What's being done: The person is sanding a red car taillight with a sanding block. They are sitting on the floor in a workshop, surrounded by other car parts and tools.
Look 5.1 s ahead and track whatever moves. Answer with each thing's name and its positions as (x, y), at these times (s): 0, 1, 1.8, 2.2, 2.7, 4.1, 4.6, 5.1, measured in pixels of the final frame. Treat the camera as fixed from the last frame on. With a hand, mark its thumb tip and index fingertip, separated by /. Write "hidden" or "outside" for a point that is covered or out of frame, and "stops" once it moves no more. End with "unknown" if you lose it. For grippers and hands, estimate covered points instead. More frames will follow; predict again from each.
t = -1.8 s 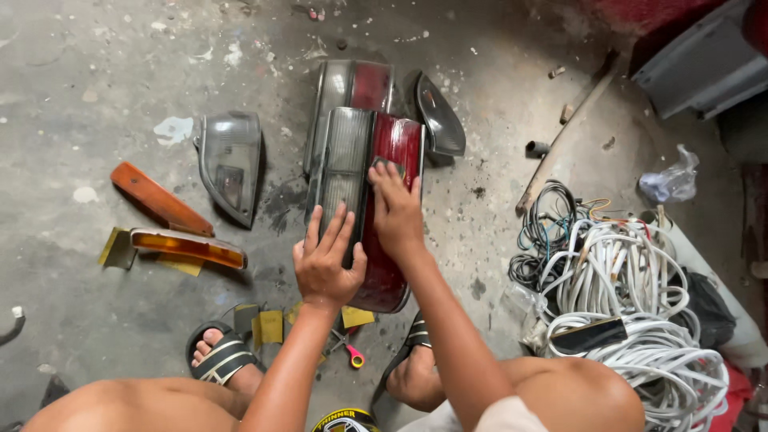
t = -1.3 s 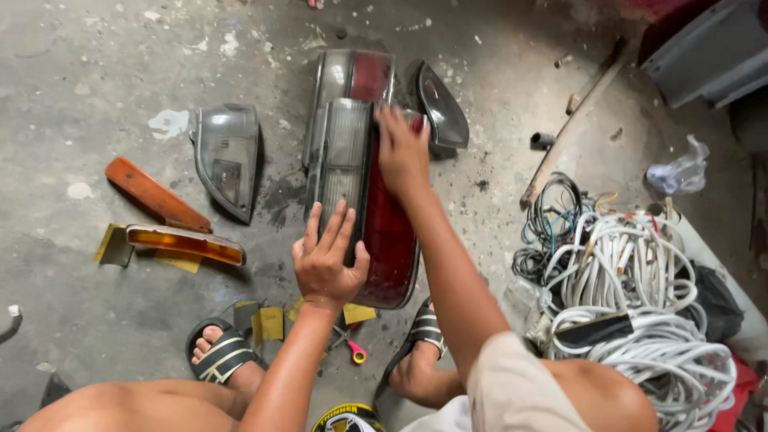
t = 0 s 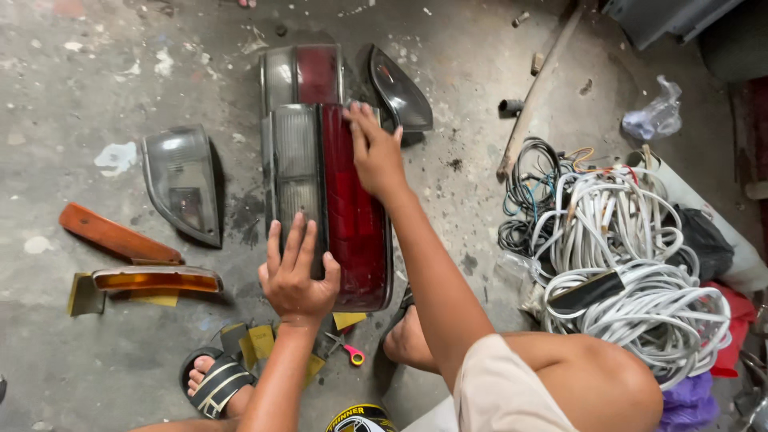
dark folded sandpaper piece: (359, 114) (353, 127) (345, 154) (342, 176) (337, 155) (377, 311) (377, 313) (386, 323)
left hand: (327, 254)/(315, 223) (330, 253)/(319, 223) (335, 251)/(321, 220) (323, 253)/(319, 221) (318, 249)/(315, 216) (366, 321)/(366, 314) (360, 317)/(363, 308) (369, 332)/(369, 323)
right hand: (355, 125)/(344, 111) (350, 145)/(339, 127) (342, 171)/(329, 153) (341, 195)/(327, 177) (333, 170)/(321, 151) (374, 300)/(368, 300) (371, 301)/(368, 304) (383, 309)/(379, 316)

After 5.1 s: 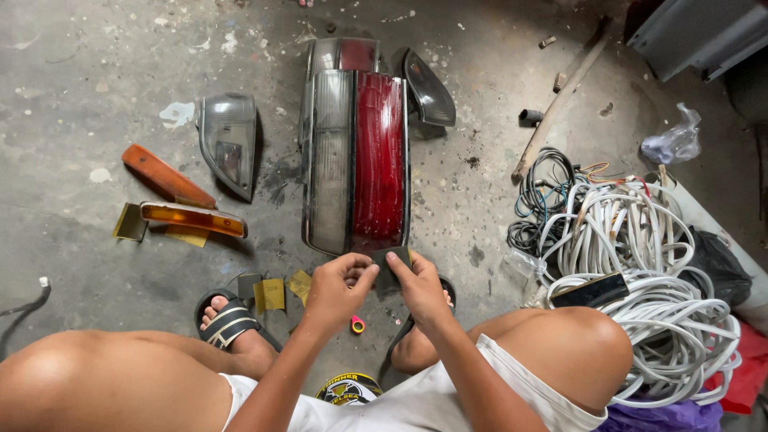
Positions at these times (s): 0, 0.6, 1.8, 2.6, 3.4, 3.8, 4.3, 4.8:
left hand: (373, 270)/(374, 264) (366, 264)/(366, 259) (334, 182)/(315, 159) (337, 185)/(318, 162) (330, 183)/(316, 162) (322, 174)/(318, 157) stops
right hand: (388, 255)/(384, 261) (368, 265)/(366, 256) (357, 179)/(374, 195) (353, 190)/(375, 207) (349, 162)/(375, 172) (344, 176)/(368, 186) (331, 221)/(360, 222) (334, 220)/(360, 222)

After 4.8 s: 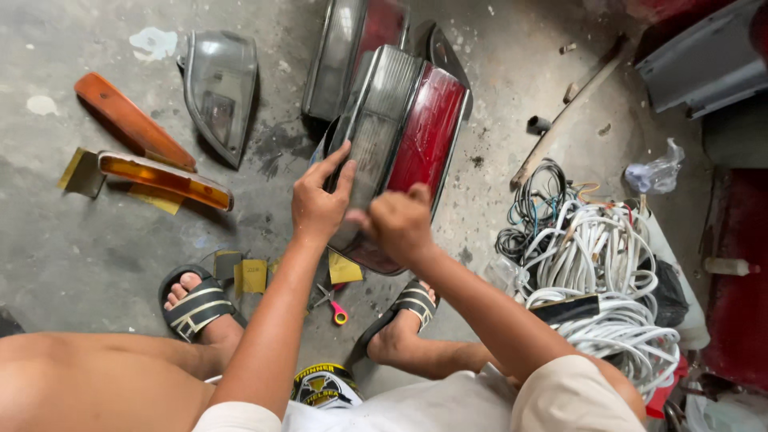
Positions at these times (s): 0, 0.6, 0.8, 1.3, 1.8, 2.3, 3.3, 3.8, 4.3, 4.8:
dark folded sandpaper piece: hidden hidden hidden hidden hidden hidden (428, 281) (383, 293) (359, 279) (398, 283)
left hand: (351, 161)/(348, 140) (350, 164)/(345, 143) (350, 164)/(345, 143) (353, 167)/(346, 144) (351, 164)/(345, 142) (350, 165)/(345, 145) (350, 191)/(341, 159) (384, 302)/(383, 281) (356, 276)/(351, 253) (389, 277)/(388, 263)
right hand: (351, 214)/(378, 220) (383, 144)/(410, 161) (352, 222)/(381, 230) (368, 225)/(396, 234) (386, 198)/(412, 213) (414, 156)/(431, 181) (430, 255)/(430, 289) (399, 256)/(393, 277) (361, 311)/(363, 275) (403, 283)/(395, 266)

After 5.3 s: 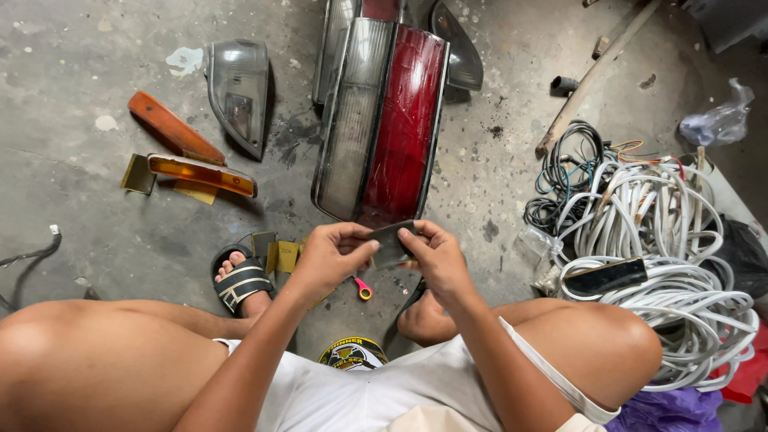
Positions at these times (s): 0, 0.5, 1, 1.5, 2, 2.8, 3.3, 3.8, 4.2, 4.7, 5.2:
dark folded sandpaper piece: (391, 242) (403, 206) (391, 182) (394, 172) (383, 204) (391, 169) (391, 180) (398, 164) (399, 166) (395, 108) (395, 147)
left hand: (377, 246)/(376, 237) (339, 182)/(319, 159) (357, 187)/(315, 154) (360, 184)/(314, 155) (360, 181)/(316, 152) (364, 183)/(318, 161) stops
right hand: (401, 233)/(399, 227) (393, 198)/(393, 198) (382, 173)/(399, 185) (382, 159)/(401, 181) (375, 194)/(394, 220) (379, 156)/(400, 174) (376, 170)/(399, 183) (380, 153)/(404, 163) (385, 156)/(407, 167) (383, 96)/(403, 103) (385, 130)/(405, 143)

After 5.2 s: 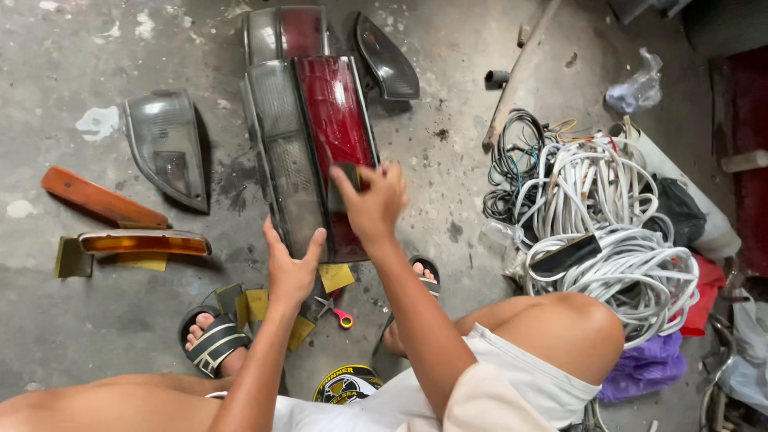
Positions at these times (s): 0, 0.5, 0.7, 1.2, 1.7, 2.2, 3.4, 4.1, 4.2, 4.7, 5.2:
dark folded sandpaper piece: (346, 186) (357, 200) (344, 147) (364, 194) (369, 187) (357, 135) (363, 214) (348, 274) (348, 273) (348, 269) (372, 267)
left hand: (319, 230)/(269, 213) (320, 229)/(271, 212) (319, 229)/(269, 213) (319, 229)/(268, 213) (319, 230)/(270, 213) (319, 230)/(268, 213) (319, 232)/(270, 214) (339, 278)/(345, 279) (335, 278)/(346, 282) (333, 277)/(331, 254) (359, 271)/(352, 262)
right hand: (331, 173)/(355, 179) (347, 187)/(365, 199) (332, 136)/(354, 153) (349, 182)/(371, 196) (355, 174)/(375, 190) (347, 122)/(365, 140) (347, 204)/(374, 223) (363, 251)/(357, 267) (362, 252)/(357, 267) (346, 305)/(354, 265) (371, 258)/(363, 253)

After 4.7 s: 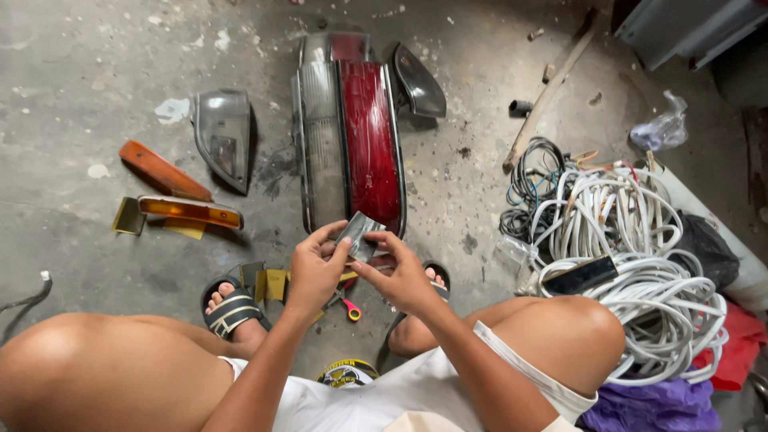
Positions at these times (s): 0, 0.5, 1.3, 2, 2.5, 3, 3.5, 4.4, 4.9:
dark folded sandpaper piece: (361, 236) (383, 241) (378, 244) (380, 228) (381, 192) (383, 208) (388, 162) (387, 197) (389, 198)
left hand: (347, 239)/(348, 223) (371, 241)/(366, 236) (366, 243)/(360, 234) (380, 235)/(380, 229) (376, 153)/(361, 120) (373, 151)/(366, 121) (375, 149)/(365, 114) (364, 145)/(362, 122) (361, 146)/(364, 122)
right hand: (356, 266)/(367, 236) (383, 232)/(376, 228) (373, 249)/(374, 231) (383, 234)/(381, 221) (376, 216)/(372, 191) (376, 228)/(376, 203) (381, 181)/(380, 158) (381, 216)/(380, 192) (383, 216)/(382, 194)

